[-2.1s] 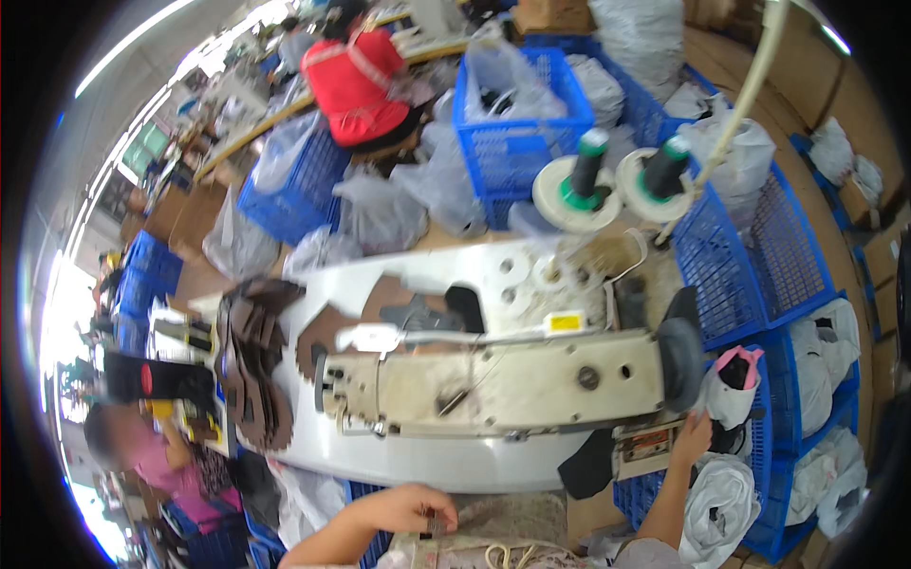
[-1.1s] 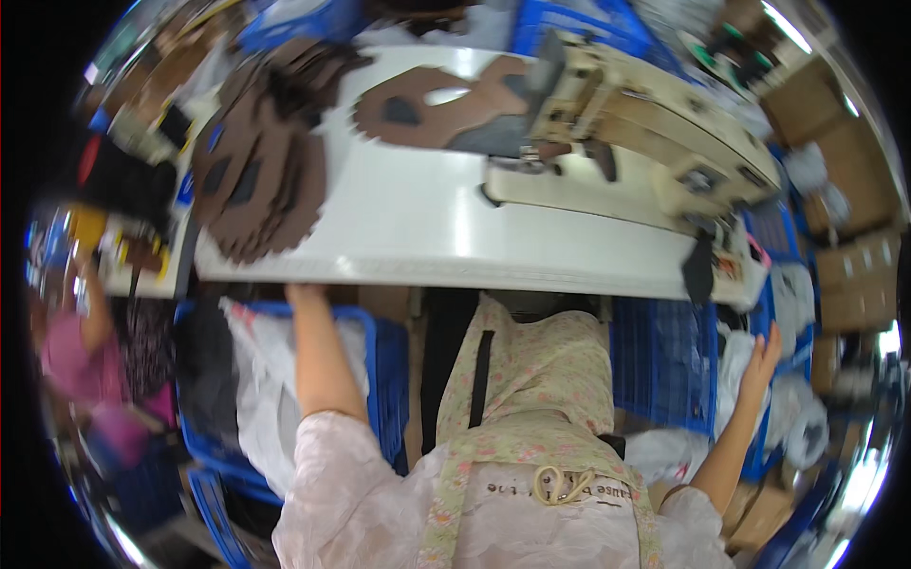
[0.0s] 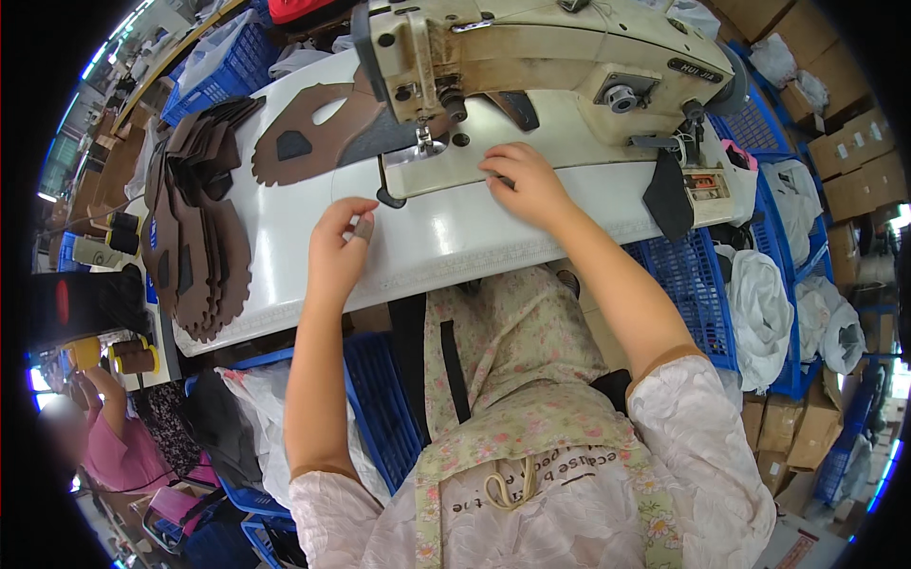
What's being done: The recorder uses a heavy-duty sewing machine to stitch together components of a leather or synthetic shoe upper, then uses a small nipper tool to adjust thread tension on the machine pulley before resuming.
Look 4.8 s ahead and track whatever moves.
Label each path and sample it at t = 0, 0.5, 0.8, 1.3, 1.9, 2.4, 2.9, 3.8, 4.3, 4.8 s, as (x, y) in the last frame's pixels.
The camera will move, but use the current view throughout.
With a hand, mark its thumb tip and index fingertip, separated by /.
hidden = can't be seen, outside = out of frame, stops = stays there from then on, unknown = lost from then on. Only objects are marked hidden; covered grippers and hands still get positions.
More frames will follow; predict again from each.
brown and black shoe upper: (363, 121) (326, 136) (304, 144) (320, 141) (344, 134) stops
left hand: (368, 217)/(371, 204) (366, 162)/(400, 133) (366, 160)/(399, 133) (366, 170)/(398, 143) (367, 179)/(402, 147) (373, 167)/(403, 142) (375, 165)/(406, 141) (369, 166)/(406, 138) (375, 166)/(407, 140) (377, 167)/(407, 140)
right hand: (495, 179)/(486, 166) (460, 150)/(447, 134) (453, 146)/(444, 134) (457, 146)/(444, 135) (461, 144)/(439, 139) (458, 143)/(442, 139) (458, 142)/(440, 138) (455, 140)/(443, 135) (464, 143)/(440, 137) (462, 148)/(438, 139)

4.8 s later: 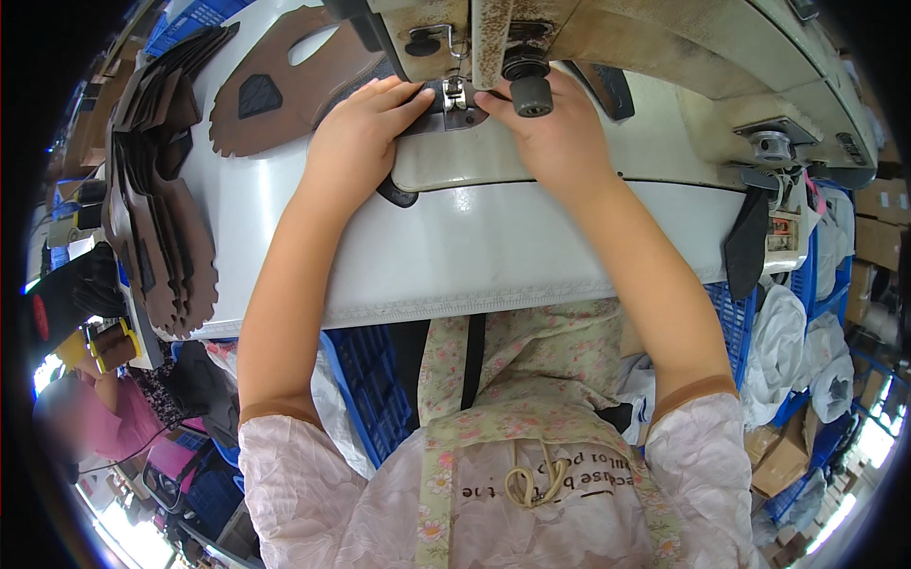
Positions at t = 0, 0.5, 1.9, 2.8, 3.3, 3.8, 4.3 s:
brown and black shoe upper: (339, 60) (327, 75) (311, 88) (313, 75) (308, 78) (290, 94) (306, 88)
gray sewing machine handwheel: hidden hidden (895, 208) (852, 143) (856, 148) (862, 159) (862, 159)
left hand: (382, 124)/(430, 88) (376, 125)/(422, 91) (375, 126)/(415, 92) (376, 123)/(416, 91) (371, 123)/(411, 91) (346, 120)/(379, 82) (366, 125)/(399, 88)
right hand: (512, 114)/(478, 97) (502, 117)/(484, 100) (639, 210)/(615, 178) (863, 141)/(860, 140) (850, 157)/(844, 155) (801, 205)/(794, 190) (775, 232)/(779, 227)

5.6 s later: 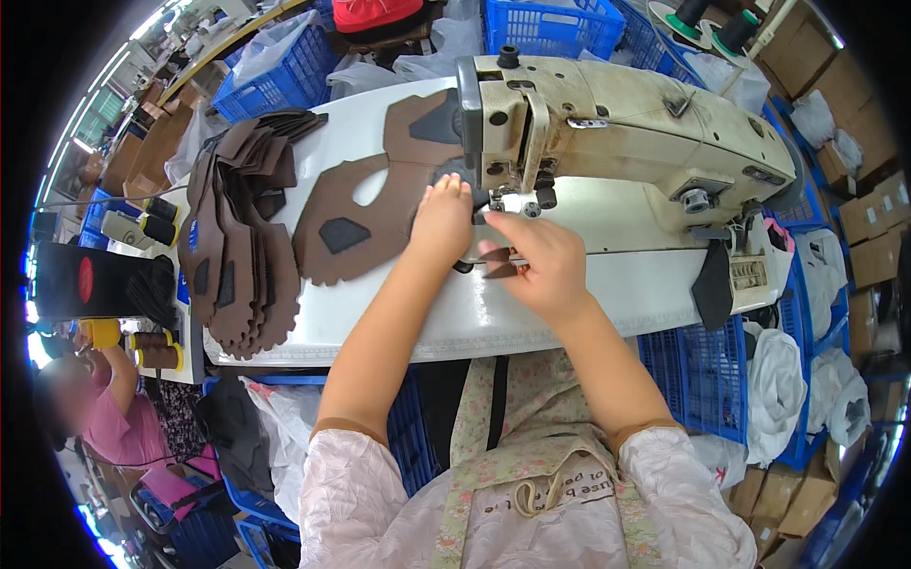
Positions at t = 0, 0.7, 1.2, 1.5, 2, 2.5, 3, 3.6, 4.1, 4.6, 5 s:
brown and black shoe upper: (403, 178) (383, 148) (383, 150) (380, 147) (252, 65) (336, 445) (438, 474) (493, 464) (480, 473) (485, 465) (487, 462)
orange-handled thread snips: (510, 262) (446, 198) (454, 188) (446, 267) (557, 398) outside (454, 460) (499, 471) (483, 446) (480, 457) (479, 432)
left hand: (461, 211)/(460, 185) (421, 187)/(417, 147) (425, 188)/(421, 148) (423, 166)/(424, 142) (186, 57)/(193, 47) (210, 452)/(207, 428) (370, 469)/(375, 450) (434, 466)/(432, 447) (435, 473)/(428, 453) (437, 472)/(427, 454) (438, 475)/(438, 451)
right hand: (481, 247)/(492, 219) (463, 172)/(442, 179) (469, 155)/(456, 165) (448, 233)/(428, 238) (555, 379)/(513, 365) (458, 479)/(385, 486) (437, 447)/(436, 432) (470, 454)/(470, 444) (466, 443)/(464, 419) (470, 451)/(472, 431) (468, 435)/(463, 415)

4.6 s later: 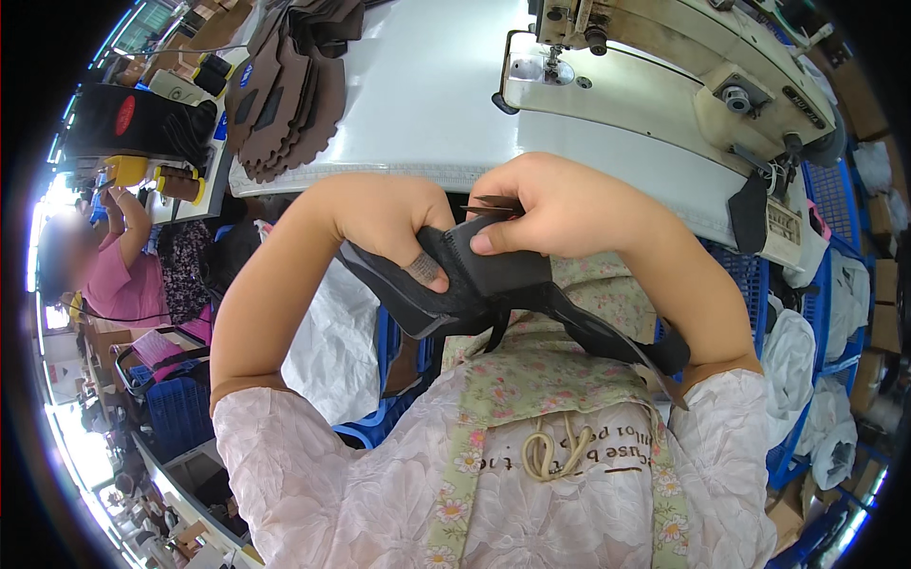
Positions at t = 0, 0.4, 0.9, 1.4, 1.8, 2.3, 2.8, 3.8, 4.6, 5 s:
brown and black shoe upper: (491, 287) (494, 286) (503, 292) (516, 280) (525, 274) (517, 274) (502, 266) (485, 254) (521, 240) (435, 218)
orange-handled thread snips: (495, 208) (497, 187) (519, 178) (538, 170) (558, 167) (690, 168) (774, 219) (785, 226) stops
left hand: (435, 289)/(429, 271) (435, 288)/(442, 270) (439, 287)/(446, 274) (457, 282)/(471, 266) (468, 266)/(485, 248) (458, 247)/(462, 231) (437, 237)/(442, 226) (428, 230)/(428, 219) (448, 238)/(459, 230) (367, 244)/(354, 224)
right hand: (481, 250)/(487, 235) (483, 235)/(482, 221) (507, 234)/(498, 213) (516, 223)/(504, 205) (530, 217)/(516, 202) (674, 175)/(663, 154) (774, 228)/(774, 211) (767, 197)/(768, 190) (787, 127)/(800, 144) (839, 182)/(831, 179)

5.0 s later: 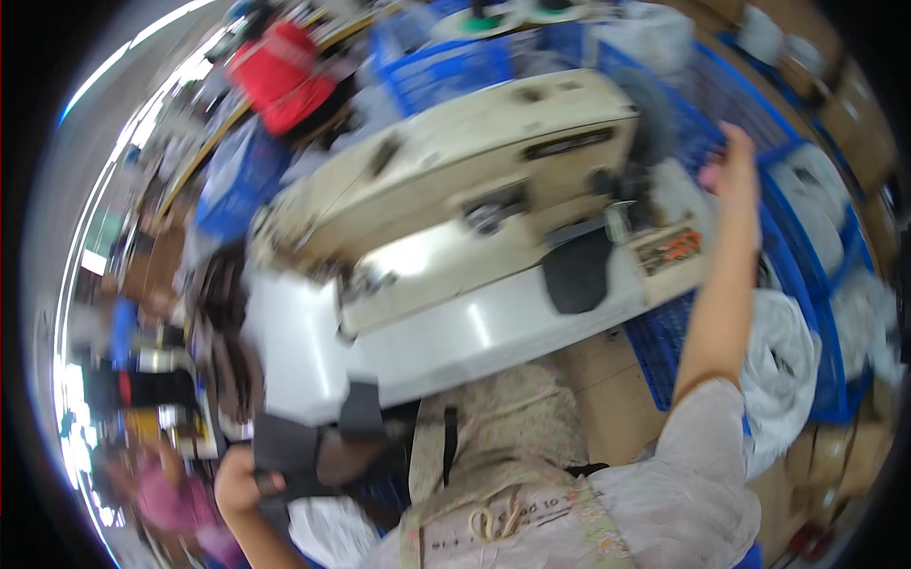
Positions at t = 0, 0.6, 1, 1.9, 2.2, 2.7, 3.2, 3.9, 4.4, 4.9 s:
brown and black shoe upper: (325, 452) (236, 445) (235, 453) (440, 379) (446, 377) (439, 391) (425, 398) (420, 395) (419, 397) (412, 384)
black leather patch: (576, 270) (576, 270) (576, 270) (576, 270) (490, 278) (411, 310) (406, 304) (404, 296) (404, 293) (399, 283)
left hand: (286, 487)/(283, 470) (225, 488)/(224, 477) (333, 479)/(262, 449) (391, 335)/(373, 311) (395, 328)/(370, 301) (396, 329)/(376, 297) (392, 329)/(381, 294) unknown
right hand: (725, 130)/(719, 132) (349, 453)/(320, 440) (247, 457)/(248, 430) (466, 324)/(468, 325) (468, 310)/(486, 314) (414, 334)/(415, 311) (414, 338)/(406, 311) (410, 335)/(400, 306) (410, 336)/(401, 308) (403, 323)/(395, 295)

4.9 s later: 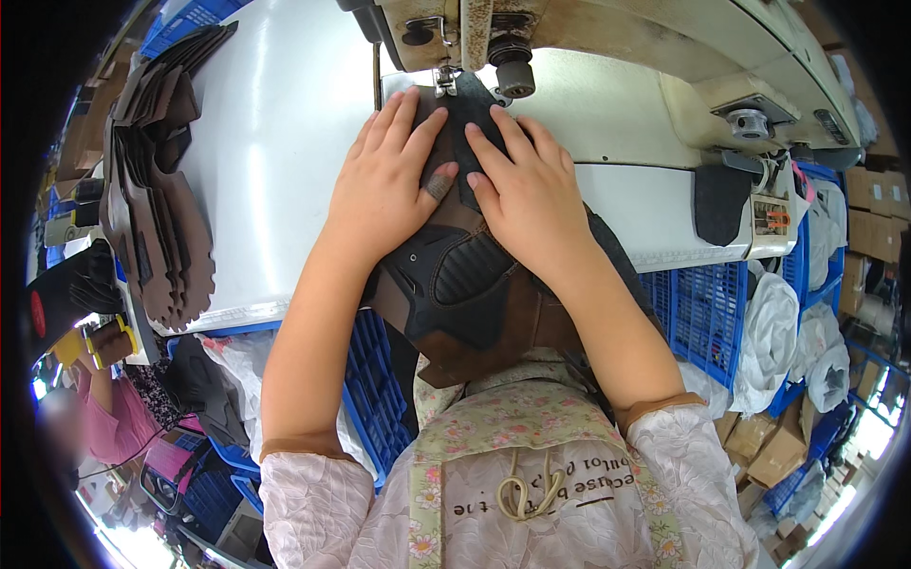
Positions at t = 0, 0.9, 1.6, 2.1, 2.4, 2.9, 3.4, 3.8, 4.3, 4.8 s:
brown and black shoe upper: (478, 276) (481, 278) (479, 278) (477, 279) (475, 278) (479, 274) (482, 265) (482, 259) (479, 239) (470, 220)

